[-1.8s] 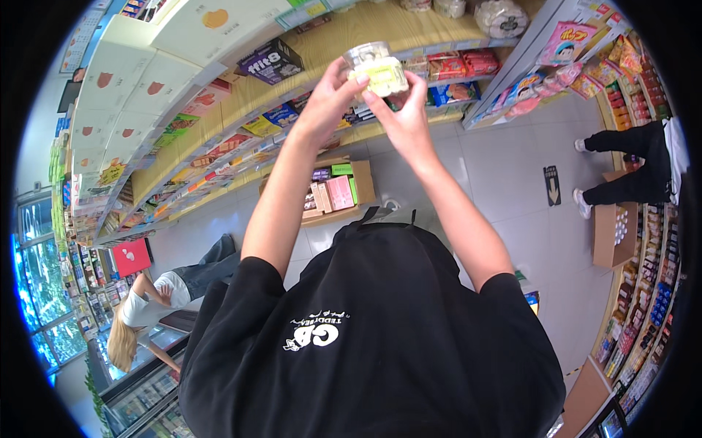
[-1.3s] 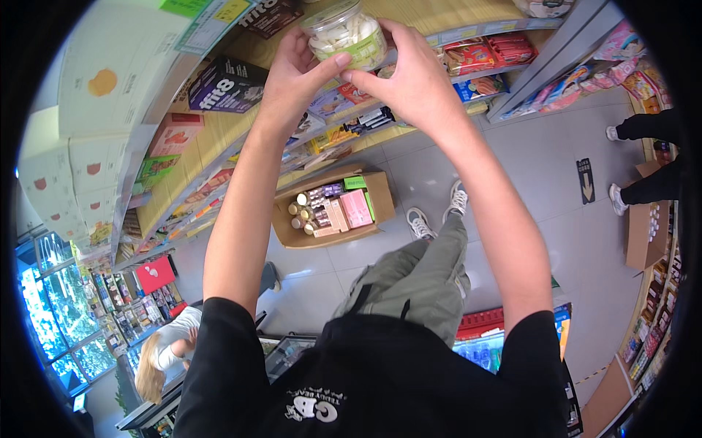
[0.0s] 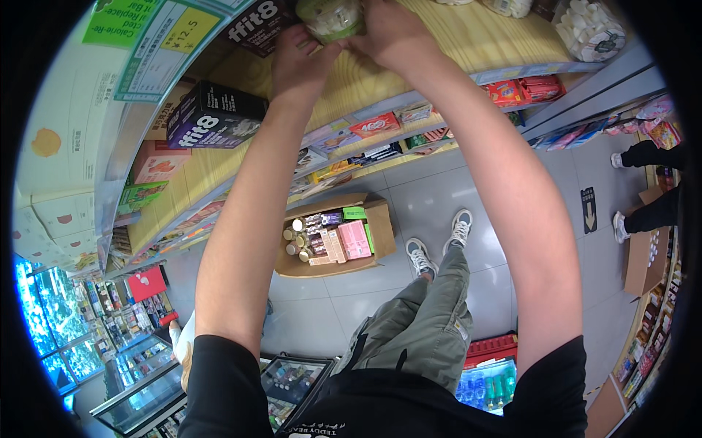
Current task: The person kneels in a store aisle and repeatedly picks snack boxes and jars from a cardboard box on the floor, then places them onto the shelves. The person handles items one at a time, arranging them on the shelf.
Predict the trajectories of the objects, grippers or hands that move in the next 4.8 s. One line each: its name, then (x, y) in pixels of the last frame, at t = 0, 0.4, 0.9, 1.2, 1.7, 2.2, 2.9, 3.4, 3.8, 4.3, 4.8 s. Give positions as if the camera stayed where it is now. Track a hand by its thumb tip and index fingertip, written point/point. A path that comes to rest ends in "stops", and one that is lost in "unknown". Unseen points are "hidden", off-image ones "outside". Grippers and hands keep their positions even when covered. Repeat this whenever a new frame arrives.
clear tub with green lid: (331, 15) (328, 14) (334, 15) (334, 15) (319, 34) (353, 28) (503, 18) (521, 26) (523, 24) (521, 26) (523, 19)
left hand: (345, 42)/(308, 26) (340, 41)/(308, 23) (349, 188)/(330, 160) (360, 301)/(363, 294) (349, 41)/(300, 23) (349, 30)/(300, 9) (508, 47)/(450, 10) (522, 69)/(475, 22) (527, 66)/(478, 18) (524, 65)/(478, 18) (499, 167)/(493, 131)
right hand: (354, 36)/(368, 3) (351, 32)/(364, 4) (374, 99)/(385, 59) (437, 255)/(443, 241) (485, 296)/(491, 289) (492, 274)/(494, 267) (526, 134)/(529, 107) (529, 122)/(532, 98) (530, 140)/(532, 120) (524, 155)/(527, 137) (511, 226)/(511, 219)

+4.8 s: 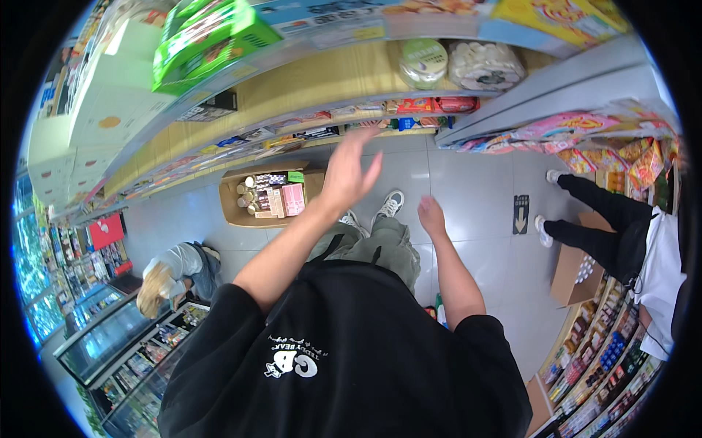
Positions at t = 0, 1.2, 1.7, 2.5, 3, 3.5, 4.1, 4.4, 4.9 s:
gold-lidded jar with blue label: (250, 196) (250, 196) (250, 196) (242, 202) (245, 236) (243, 225) (310, 133) (320, 126) (309, 99)
left hand: (377, 158)/(373, 134) (247, 246)/(248, 246) (257, 209)/(250, 200) (244, 212)/(234, 203) (234, 239)/(235, 223) (219, 215)/(231, 194) (295, 160)/(296, 115) (301, 147)/(308, 108) (305, 131)/(292, 86)
right hand: (420, 207)/(423, 202) (345, 261)/(352, 257) (329, 266)/(337, 258) (325, 266)/(333, 257) (268, 249)/(281, 220) (235, 260)/(253, 213) (292, 176)/(336, 131) (306, 171)/(350, 121) (304, 145)/(340, 98)

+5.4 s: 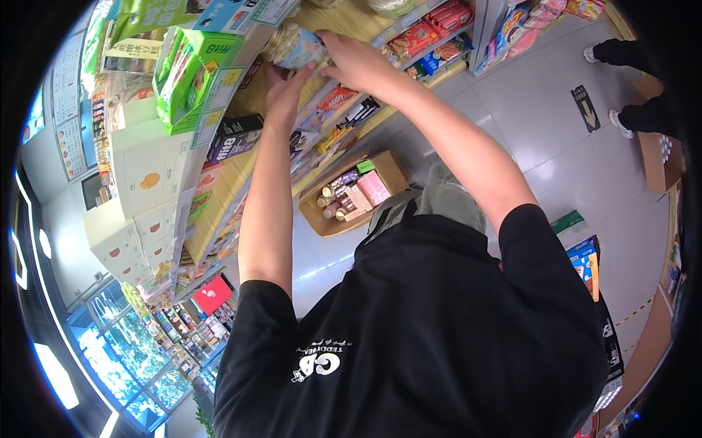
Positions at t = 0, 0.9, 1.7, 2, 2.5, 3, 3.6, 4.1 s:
gold-lidded jar with blue label: (294, 47) (287, 27) (305, 31) hidden hidden hidden hidden hidden
left hand: (316, 65)/(284, 48) (305, 37)/(274, 32) (313, 30)/(281, 21) (315, 30)/(283, 19) (297, 161)/(290, 155) (355, 289)/(356, 291) (332, 224)/(329, 223) (336, 192)/(324, 188)
right hand: (322, 70)/(321, 36) (321, 31)/(319, 18) (317, 29)/(324, 12) (319, 29)/(328, 12) (348, 92)/(345, 82) (464, 208)/(469, 212) (407, 265)/(418, 254) (411, 274)/(419, 262)

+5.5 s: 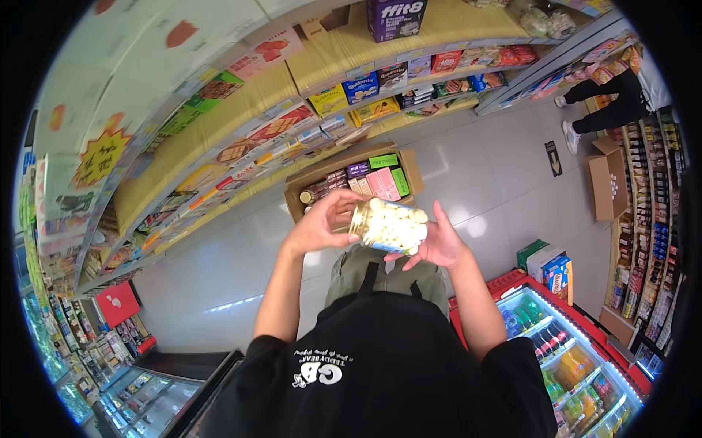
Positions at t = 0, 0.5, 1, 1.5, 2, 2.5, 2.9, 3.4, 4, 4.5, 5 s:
gold-lidded jar with blue label: (389, 227) (399, 214) (406, 183) (434, 155) (512, 127) (513, 109) (504, 76) (470, 24) (451, 20) (443, 14) outside
left hand: (358, 240)/(362, 199) (336, 211)/(356, 158) (370, 181)/(390, 154) (381, 134)/(446, 122) (490, 106)/(508, 106) (540, 125)/(504, 91) (526, 92)/(491, 62) (492, 35)/(453, 13) (464, 27)/(433, 8) (465, 33)/(440, 15) (447, 13)/(426, 2)
right hand: (439, 197)/(390, 215) (448, 220)/(414, 193) (376, 237)/(448, 190) (425, 234)/(479, 182) (512, 184)/(548, 145) (529, 147)/(535, 111) (520, 106)/(519, 74) (488, 39)/(489, 14) (476, 27)/outside (477, 33)/(477, 13) (466, 14)/(468, 5)

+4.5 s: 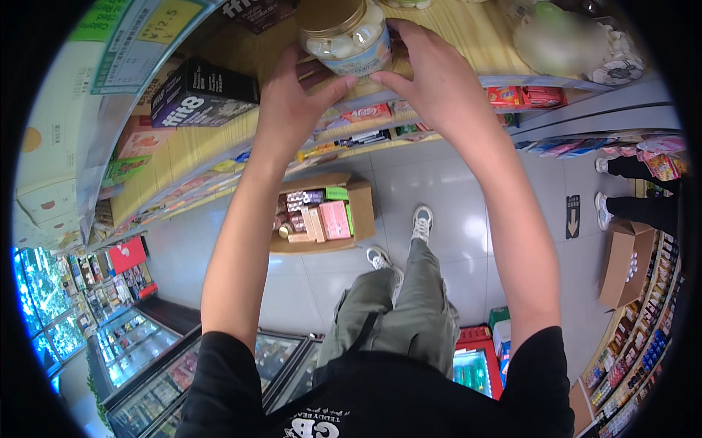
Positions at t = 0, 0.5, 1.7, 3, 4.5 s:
gold-lidded jar with blue label: (346, 35) (332, 3) stops
gold-lidded jar with red fruit label: hidden hidden (260, 238) (294, 226) (295, 262)
left hand: (354, 78)/(318, 47) (343, 34)/(318, 19) (351, 262)/(355, 255) (289, 232)/(289, 227) (286, 276)/(274, 266)
right hand: (380, 73)/(393, 25) (376, 30)/(388, 9) (410, 216)/(411, 211) (375, 322)/(380, 319) (369, 294)/(372, 294)

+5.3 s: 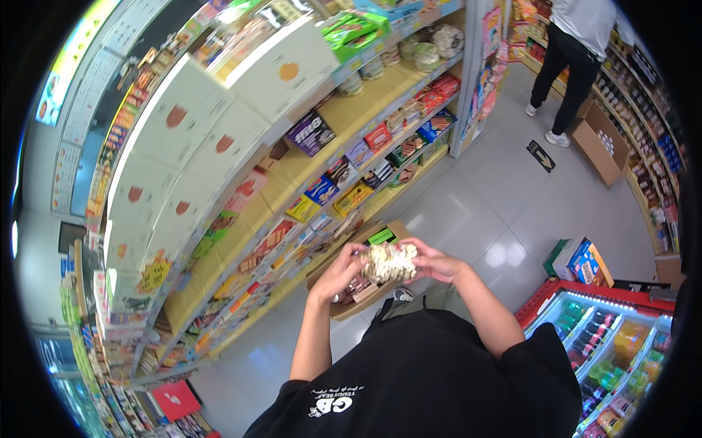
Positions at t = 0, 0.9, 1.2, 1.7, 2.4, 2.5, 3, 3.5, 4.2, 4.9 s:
gold-lidded jar with red fruit label: (389, 263) (419, 148) (439, 123) (448, 117) (450, 110) (447, 107) (414, 75) (396, 66) stops
left hand: (367, 261)/(364, 250) (421, 148)/(394, 140) (421, 119)/(407, 121) (424, 114)/(425, 115) (440, 105)/(423, 103) (443, 104)/(419, 98) (428, 76)/(391, 74) (411, 72)/(376, 63) (400, 76)/(374, 62) (401, 97)/(379, 90)
right hand: (410, 259)/(397, 243) (458, 152)/(431, 140) (464, 135)/(441, 120) (476, 106)/(438, 130) (472, 111)/(442, 127) (473, 108)/(449, 117) (419, 100)/(427, 70) (414, 102)/(414, 77) (403, 99)/(404, 77) (405, 96)/(406, 76)

